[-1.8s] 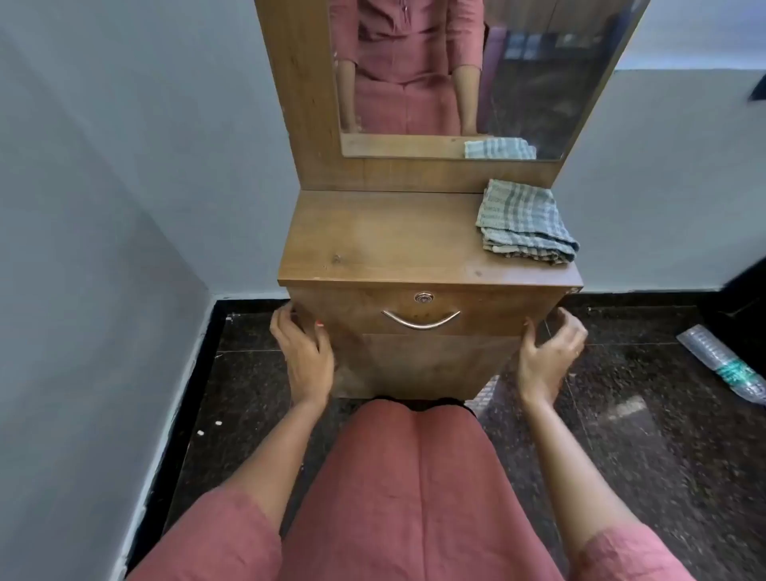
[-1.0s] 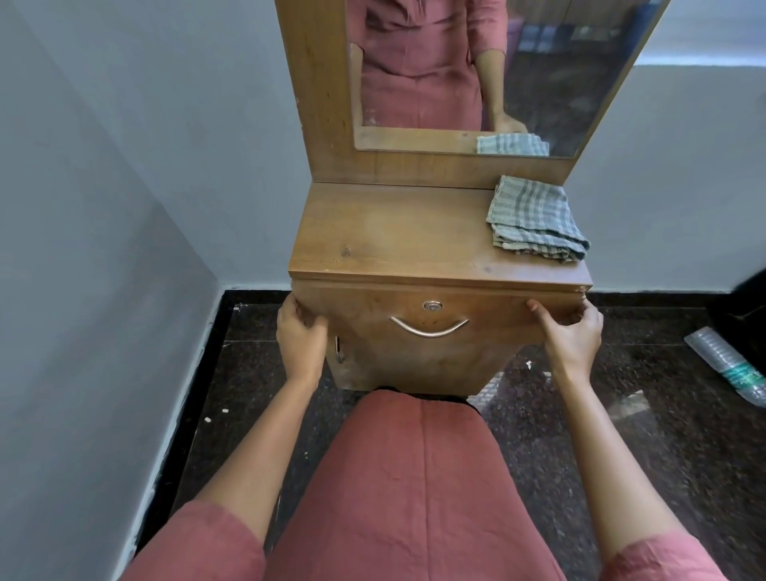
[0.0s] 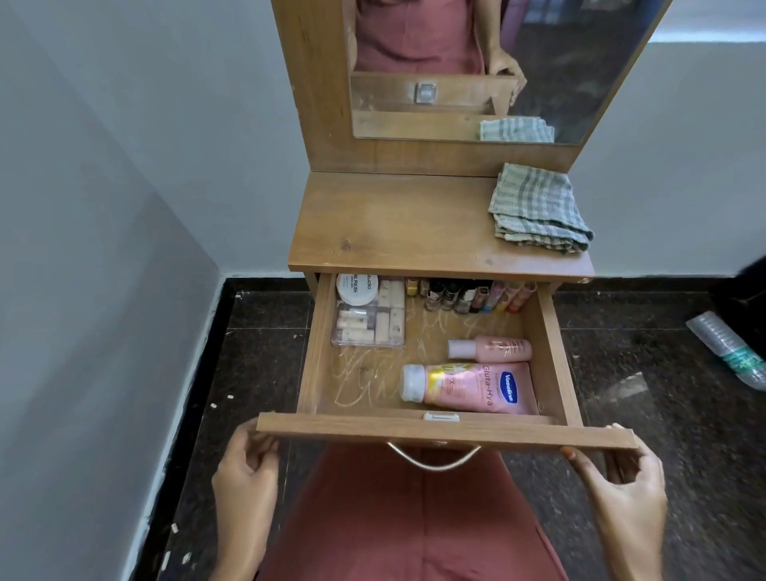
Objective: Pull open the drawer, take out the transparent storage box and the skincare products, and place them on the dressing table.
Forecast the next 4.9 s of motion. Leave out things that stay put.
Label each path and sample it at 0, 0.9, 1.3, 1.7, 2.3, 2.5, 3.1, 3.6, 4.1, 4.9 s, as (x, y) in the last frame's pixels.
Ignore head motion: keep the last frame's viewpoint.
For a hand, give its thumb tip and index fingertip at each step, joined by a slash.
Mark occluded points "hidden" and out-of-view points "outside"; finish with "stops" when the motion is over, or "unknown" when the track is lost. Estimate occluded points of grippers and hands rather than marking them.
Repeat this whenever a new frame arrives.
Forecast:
clear storage box with round white jar: (370, 314) (370, 314) (370, 314) (369, 316) (368, 319) (369, 319) (368, 318) (369, 323) (379, 343) (386, 339)
left hand: (273, 446)/(278, 415) (243, 415)/(272, 406) (316, 341)/(336, 330) (365, 333)/(355, 312) (351, 347)/(347, 316) (354, 345)/(348, 316) (354, 344)/(347, 315) (347, 339)/(347, 313) (351, 353)/(346, 329) (353, 354)/(360, 333)
right hand: (561, 445)/(604, 423) (650, 470)/(621, 439) (519, 344)/(506, 329) (417, 326)/(412, 327) (401, 335)/(403, 338) (402, 334)/(404, 339) (395, 327)/(410, 332) (389, 335)/(398, 337) (408, 353)/(421, 353) (418, 348)/(421, 349)

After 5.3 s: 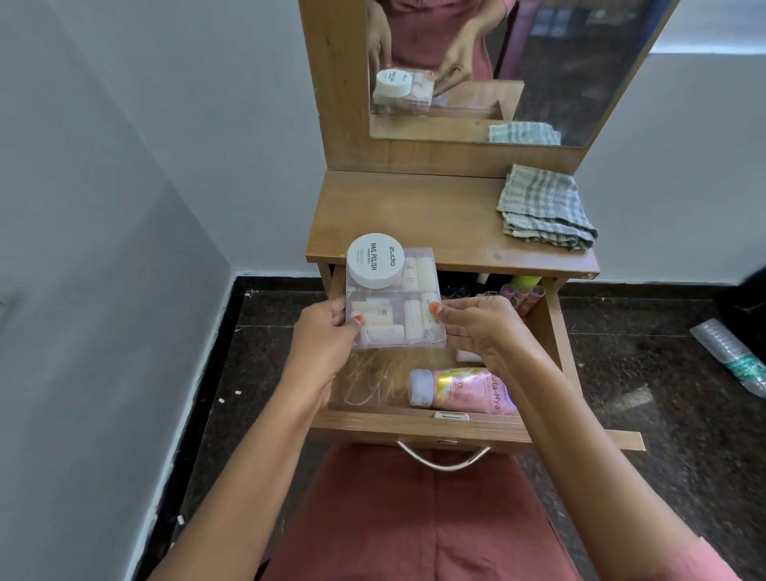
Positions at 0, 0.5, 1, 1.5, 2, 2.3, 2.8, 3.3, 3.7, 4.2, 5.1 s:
clear storage box with round white jar: (394, 296) (365, 252) (358, 242) (350, 223) (348, 192) (346, 191) (356, 196) stops
pink Vaseline lotion tube: (470, 391) (470, 391) (470, 391) (470, 391) (470, 391) (470, 391) (470, 391) (470, 391) (484, 394) (487, 394) (474, 349)
small pink bottle with pale cap: (469, 356) (469, 356) (469, 356) (469, 356) (469, 356) (469, 356) (469, 356) (469, 356) (500, 357) (499, 355) (505, 302)
left hand: (359, 313)/(364, 288) (329, 266)/(334, 248) (355, 278)/(330, 240) (336, 260)/(322, 224) (331, 225)/(324, 197) (330, 219)/(320, 191) (325, 231)/(326, 202) (418, 322)/(423, 300) (426, 395)/(422, 363) (430, 402)/(429, 379) (389, 345)/(401, 322)
right hand: (429, 308)/(429, 315) (392, 262)/(403, 268) (375, 280)/(389, 265) (384, 259)/(382, 245) (377, 222)/(380, 202) (372, 221)/(378, 200) (389, 232)/(390, 210) (450, 313)/(446, 301) (504, 357)/(485, 339) (500, 356)/(490, 340) (501, 311)/(491, 291)

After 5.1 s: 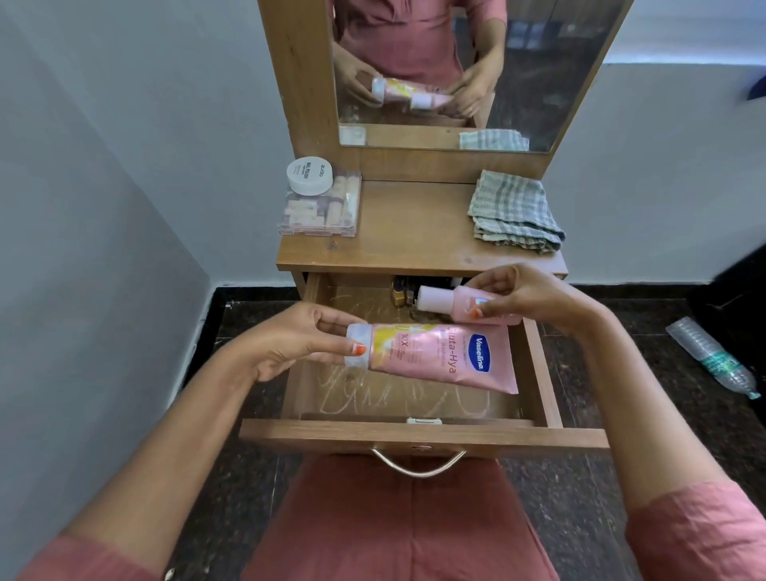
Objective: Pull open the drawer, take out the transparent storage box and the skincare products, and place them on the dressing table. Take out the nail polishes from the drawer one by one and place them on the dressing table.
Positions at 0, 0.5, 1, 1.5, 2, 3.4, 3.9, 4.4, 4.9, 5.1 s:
pink Vaseline lotion tube: (436, 352) (405, 197) (407, 176) (404, 172) (401, 170) (400, 179) stops
small pink bottle with pale cap: (467, 304) (479, 168) (452, 170) (439, 172) (435, 168) (441, 171) stops
beige glitter nail polish with dark shiny cap: (418, 304) (418, 304) (418, 304) (418, 304) (418, 304) (418, 304) (415, 297) (415, 297) (400, 302) (385, 245)
gold glitter nail polish with dark shiny cap: (433, 304) (433, 304) (433, 304) (433, 304) (433, 304) (433, 304) (432, 300) (432, 301) (426, 301) (426, 251)
left hand: (358, 352)/(371, 328) (348, 212)/(347, 205) (364, 175)/(362, 174) (360, 163)/(350, 158) (356, 163)/(348, 154) (397, 309)/(404, 297) (418, 300)/(417, 283) (414, 298)/(419, 285) (401, 297)/(399, 272) (389, 236)/(387, 213)
right hand: (471, 314)/(462, 295) (477, 184)/(485, 163) (449, 179)/(459, 166) (445, 185)/(444, 164) (459, 179)/(446, 163) (446, 303)/(444, 283) (448, 296)/(438, 284) (444, 299)/(431, 287) (429, 301)/(429, 276) (424, 248)/(427, 223)

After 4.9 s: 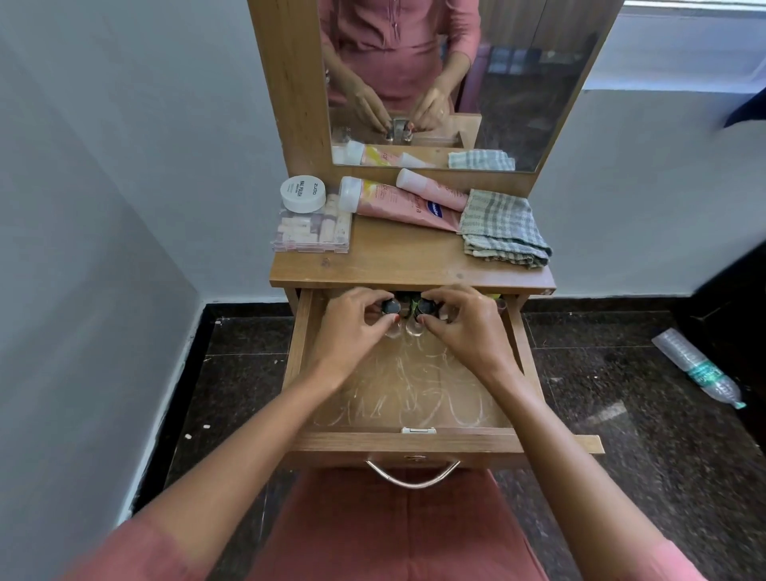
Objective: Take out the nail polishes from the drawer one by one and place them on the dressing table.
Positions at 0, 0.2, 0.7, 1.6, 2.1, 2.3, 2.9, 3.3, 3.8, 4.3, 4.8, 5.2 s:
beige glitter nail polish with dark shiny cap: (393, 317) (378, 261) (365, 223) stops
gold glitter nail polish with dark shiny cap: (419, 316) (418, 266) (395, 225) (381, 222) stops
silver nail polish with black cap: (440, 319) (440, 319) (440, 319) (440, 319) (440, 319) (440, 319) (443, 317) (441, 315) (436, 320) (419, 237) (405, 218) (400, 223)
small dark nail polish with copper cap: (453, 319) (453, 319) (453, 319) (453, 319) (453, 319) (453, 319) (455, 318) (454, 318) (461, 322) (454, 249) (425, 224) (417, 226)
left hand: (394, 312)/(392, 287) (382, 252)/(380, 230) (366, 211)/(366, 200) (362, 211)/(362, 195) (388, 219)/(393, 200) (438, 273)/(440, 259) (436, 317)/(442, 295) (441, 317)/(443, 300) (439, 322)/(439, 307) (428, 226)/(430, 204) (412, 203)/(413, 199) (409, 203)/(405, 194)
right hand: (421, 316)/(422, 292) (416, 264)/(419, 239) (396, 216)/(395, 206) (379, 213)/(380, 201) (425, 223)/(426, 215) (463, 262)/(461, 256) (464, 316)/(465, 309) (472, 316)/(468, 312) (462, 318)/(463, 304) (456, 239)/(459, 221) (432, 214)/(430, 205) (426, 211)/(418, 203)

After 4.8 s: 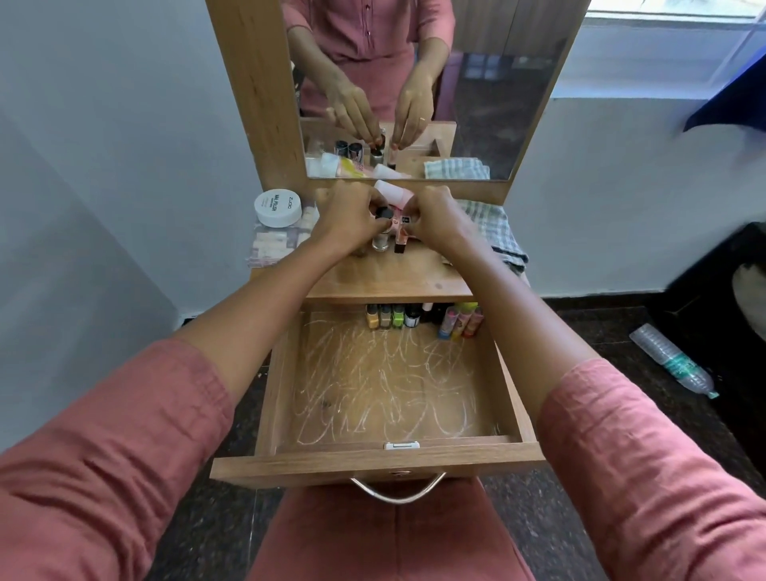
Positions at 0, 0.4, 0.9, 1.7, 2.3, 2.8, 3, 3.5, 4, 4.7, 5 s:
pink and blue lip balm: (448, 322) (448, 322) (448, 322) (448, 322) (452, 321) (451, 320) (450, 321) (438, 320) (431, 305) (408, 228) (407, 232)
pink and yellow lip balm: (461, 322) (461, 322) (461, 322) (461, 322) (462, 323) (465, 320) (464, 322) (460, 324) (452, 320) (425, 231) (423, 233)
left hand: (388, 216)/(389, 211) (385, 215)/(381, 206) (388, 215)/(380, 201) (433, 305)/(432, 300) (440, 326)/(449, 313) (448, 322)/(446, 313) (449, 322)/(448, 314) (438, 325)/(438, 319) (434, 297)/(432, 283) (417, 204)/(409, 199) (414, 206)/(405, 206)
right hand: (409, 225)/(406, 217) (403, 222)/(395, 214) (406, 229)/(400, 218) (470, 288)/(463, 282) (473, 321)/(470, 321) (473, 316)/(475, 317) (470, 319)/(475, 319) (461, 322)/(467, 324) (462, 314)/(466, 313) (423, 217)/(440, 214) (425, 220)/(430, 213)

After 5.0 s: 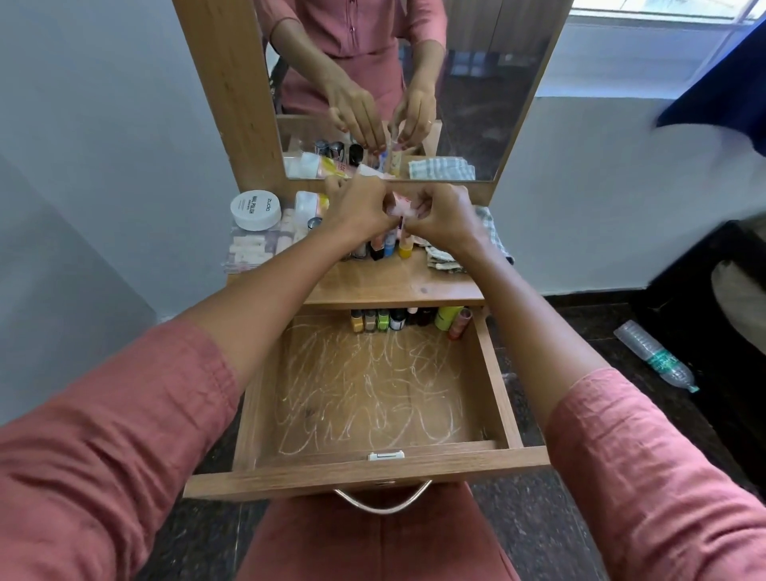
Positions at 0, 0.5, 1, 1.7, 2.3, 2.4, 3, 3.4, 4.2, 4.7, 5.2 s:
pink and red lip balm: (460, 323) (460, 323) (460, 323) (460, 323) (458, 326) (458, 326) (451, 342) (437, 330) (422, 226) (420, 238) (418, 240)
mustard nail polish with black cap: (357, 321) (357, 321) (357, 321) (357, 322) (357, 322) (358, 321) (353, 331) (358, 342) (316, 251) stops
left hand: (398, 208)/(388, 208) (399, 215)/(390, 204) (403, 205)/(405, 197) (378, 344)/(382, 342) (358, 314)/(346, 308) (359, 314)/(346, 306) (351, 332)/(348, 321) (360, 339)/(356, 312) (319, 242)/(312, 222) (314, 247)/(309, 224) (315, 251)/(305, 229)
right hand: (409, 223)/(414, 215) (410, 223)/(415, 208) (446, 232)/(448, 224) (475, 328)/(470, 320) (467, 321)/(477, 325) (468, 321)/(477, 323) (455, 333)/(457, 333) (441, 317)/(440, 319) (434, 208)/(428, 199) (429, 219)/(428, 205) (422, 227)/(430, 203)

